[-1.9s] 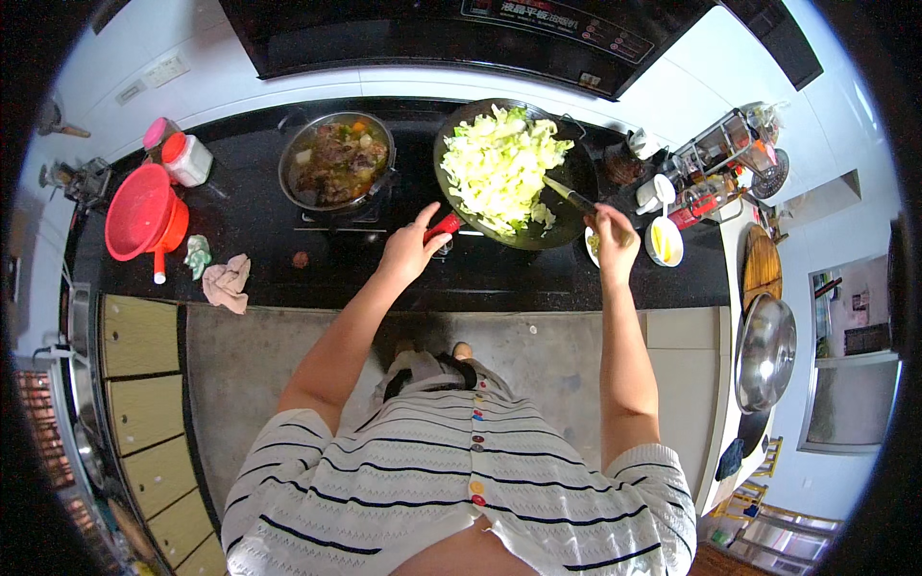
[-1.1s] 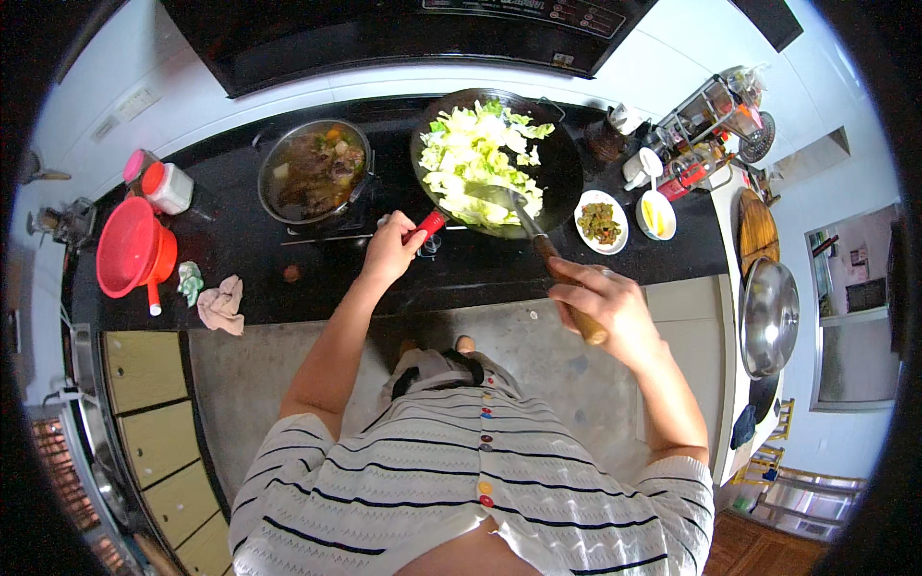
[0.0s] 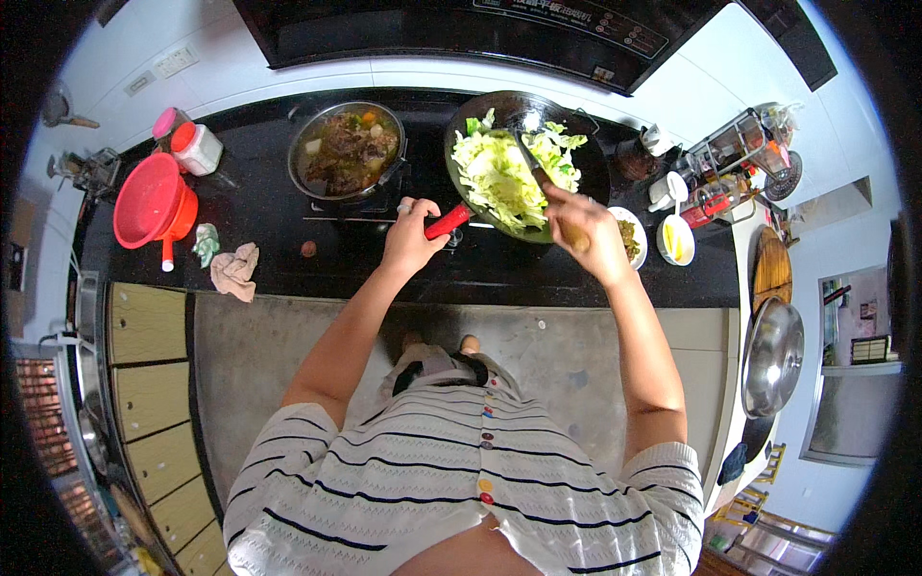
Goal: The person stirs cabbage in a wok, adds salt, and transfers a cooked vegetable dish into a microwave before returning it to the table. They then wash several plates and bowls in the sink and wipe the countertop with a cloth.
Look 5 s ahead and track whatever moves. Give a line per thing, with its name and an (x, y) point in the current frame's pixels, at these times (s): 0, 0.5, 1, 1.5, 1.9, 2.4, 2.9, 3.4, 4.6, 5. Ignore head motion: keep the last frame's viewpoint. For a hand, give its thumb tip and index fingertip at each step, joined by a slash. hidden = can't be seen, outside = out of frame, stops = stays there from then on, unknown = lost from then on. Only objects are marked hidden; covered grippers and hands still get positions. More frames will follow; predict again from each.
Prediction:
metal spatula with wooden handle: (543, 181) (542, 225) (532, 208) (523, 212) stops
white salt container with flip lid: (668, 190) (668, 190) (668, 190) (668, 190) (668, 190) (668, 190) (668, 190) (668, 190) (678, 214) (654, 266)
small white plastic spoon: hidden hidden hidden hidden hidden hidden hidden hidden (682, 213) (674, 265)
left hand: (442, 235)/(431, 213) (446, 237)/(438, 219) (443, 237)/(434, 219) (529, 221)/(529, 198) (654, 251)/(649, 247) (650, 214)/(642, 215) (688, 230)/(686, 227) (680, 221)/(673, 213) (660, 234)/(660, 232) (635, 309)/(637, 298)
right hand: (556, 225)/(552, 211) (551, 280)/(549, 263) (527, 266)/(522, 249) (610, 286)/(620, 269) (679, 275)/(666, 284) (705, 230)/(719, 220) (699, 207)/(719, 197) (695, 224)/(713, 209) (730, 242)/(731, 237) (685, 260)/(685, 256)

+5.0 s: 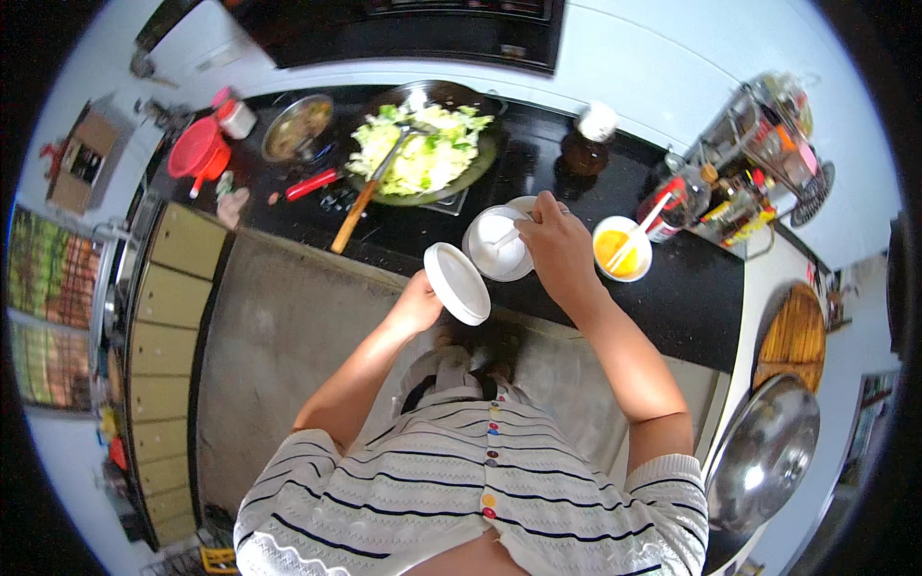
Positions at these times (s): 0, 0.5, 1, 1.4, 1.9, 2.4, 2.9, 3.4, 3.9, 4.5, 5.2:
white salt container with flip lid: (500, 243) (358, 242) (327, 229) (360, 220) (361, 211) (359, 210) (354, 210) (315, 221) (299, 255) (320, 235) (372, 217)
small white plastic spoon: (506, 238) (338, 236) (347, 221) (354, 210) (367, 211) (367, 209) (374, 197) (402, 86) (419, 57) (439, 117) (408, 154)
left hand: (456, 286)/(466, 275) (334, 294)/(337, 276) (312, 285)/(315, 270) (343, 279)/(343, 265) (341, 266)/(344, 253) (338, 264)/(341, 252) (334, 265)/(334, 250) (304, 279)/(299, 268) (299, 316)/(292, 306) (310, 291)/(310, 292) (350, 273)/(350, 258)
right hand: (531, 235)/(527, 228) (360, 238)/(348, 235) (328, 225)/(319, 226) (375, 207)/(357, 204) (377, 206)/(371, 202) (385, 192)/(388, 192) (394, 182)/(393, 186) (426, 79)/(427, 81) (435, 50)/(437, 51) (454, 108)/(456, 108) (426, 151)/(428, 146)

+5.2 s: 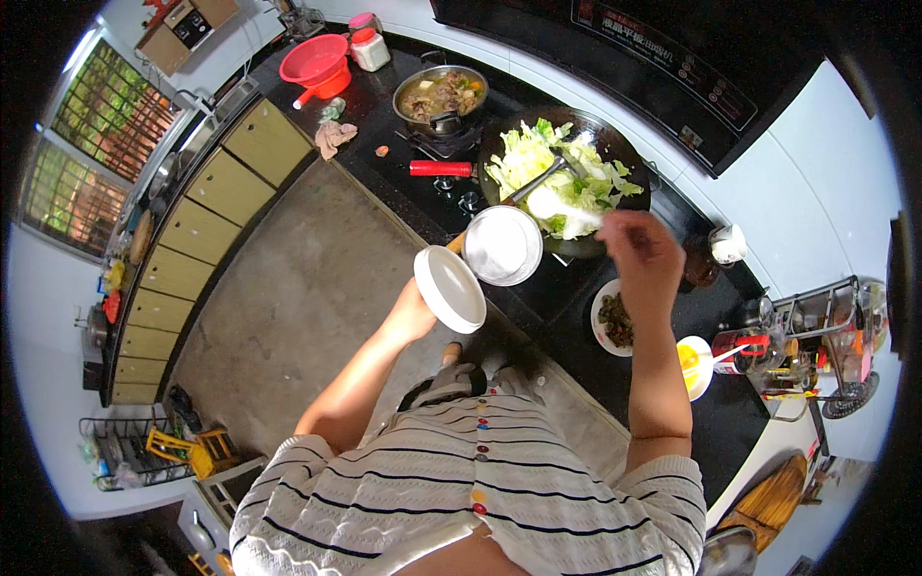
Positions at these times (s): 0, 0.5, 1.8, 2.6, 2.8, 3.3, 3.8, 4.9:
white salt container with flip lid: (503, 246) (511, 251) (460, 244) (479, 249) (495, 242) (513, 244) (514, 254) (522, 247)
small white plastic spoon: (583, 219) (515, 264) (558, 133) (615, 133) (618, 143) (529, 243) (533, 235) (535, 236)
left hand: (454, 291)/(458, 272) (463, 291)/(472, 280) (423, 300)/(423, 280) (434, 298)/(434, 278) (449, 289)/(448, 270) (473, 288)/(479, 275) stops
right hand: (604, 228)/(606, 222) (530, 269)/(532, 268) (577, 133)/(577, 134) (629, 141)/(632, 142) (636, 154)/(637, 154) (538, 244)/(549, 240) (535, 243)/(545, 240) (556, 243)/(562, 241)

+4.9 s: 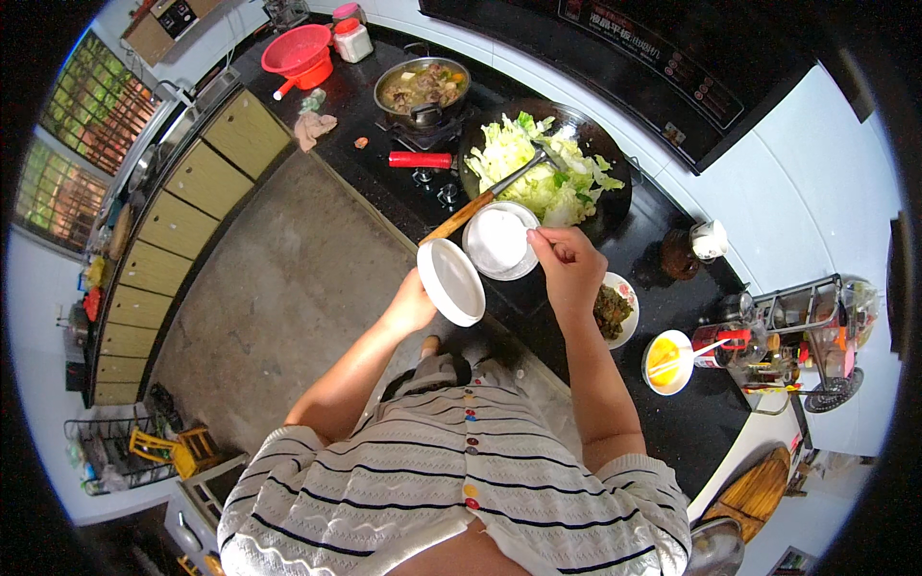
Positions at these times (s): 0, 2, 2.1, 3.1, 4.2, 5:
metal spatula with wooden handle: (487, 196) (487, 196) (487, 196) (487, 196) (595, 201) (431, 174)
white salt container with flip lid: (501, 240) (700, 306) (704, 305) (708, 295) stops
black wok with red handle: (545, 171) (545, 171) (545, 171) (545, 171) (557, 185) (566, 187)
left hand: (452, 285)/(456, 268) (679, 296)/(657, 307) (684, 297)/(662, 308) (476, 162)/(497, 147) (431, 179)/(437, 161) (446, 188)/(456, 169)
right hand: (535, 236)/(542, 234) (660, 390)/(675, 388) (660, 395)/(674, 393) (487, 265)/(476, 242) (624, 214)/(621, 213) (402, 234)/(404, 206)

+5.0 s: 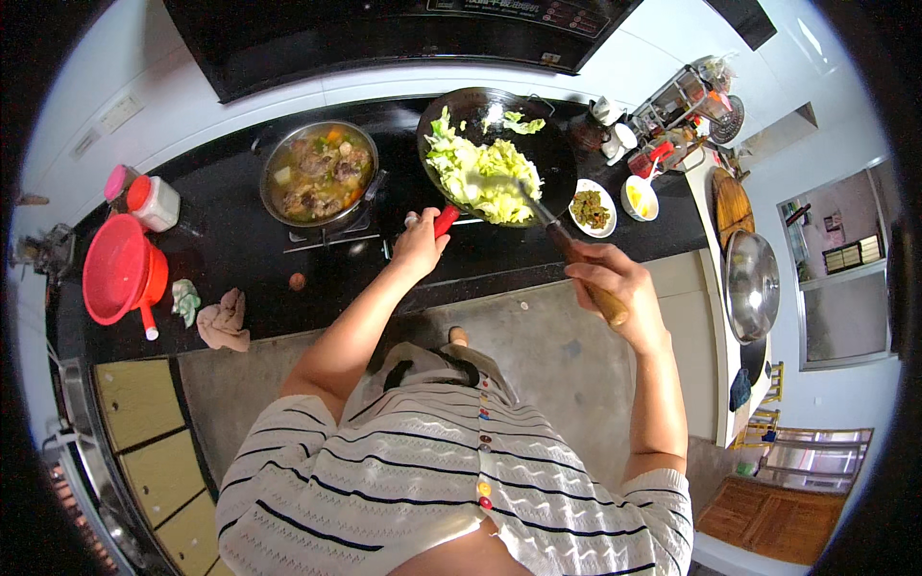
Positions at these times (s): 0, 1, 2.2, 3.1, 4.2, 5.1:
metal spatula with wooden handle: (556, 230) (527, 208) (558, 167) (546, 197) (570, 158) (581, 208)
right hand: (580, 290)/(573, 270) (540, 251)/(533, 233) (570, 192)/(570, 177) (564, 242)/(559, 227) (600, 152)/(596, 155) (612, 265)/(608, 246)

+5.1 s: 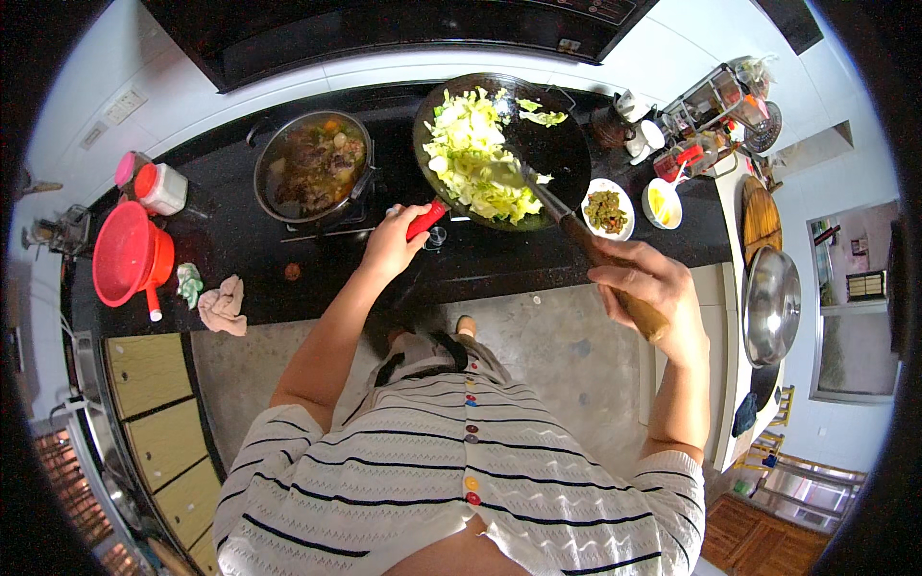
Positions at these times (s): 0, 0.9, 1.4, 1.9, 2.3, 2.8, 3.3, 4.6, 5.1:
metal spatula with wooden handle: (572, 226) (564, 149) (553, 127) (538, 209) (540, 193) (624, 154) (561, 187) (512, 195) (548, 185)
right hand: (603, 294)/(598, 275) (577, 188)/(568, 175) (558, 149)/(561, 141) (569, 272)/(558, 254) (555, 235)/(552, 221) (642, 137)/(647, 143) (581, 222)/(579, 214) (524, 248)/(516, 229) (562, 212)/(564, 199)

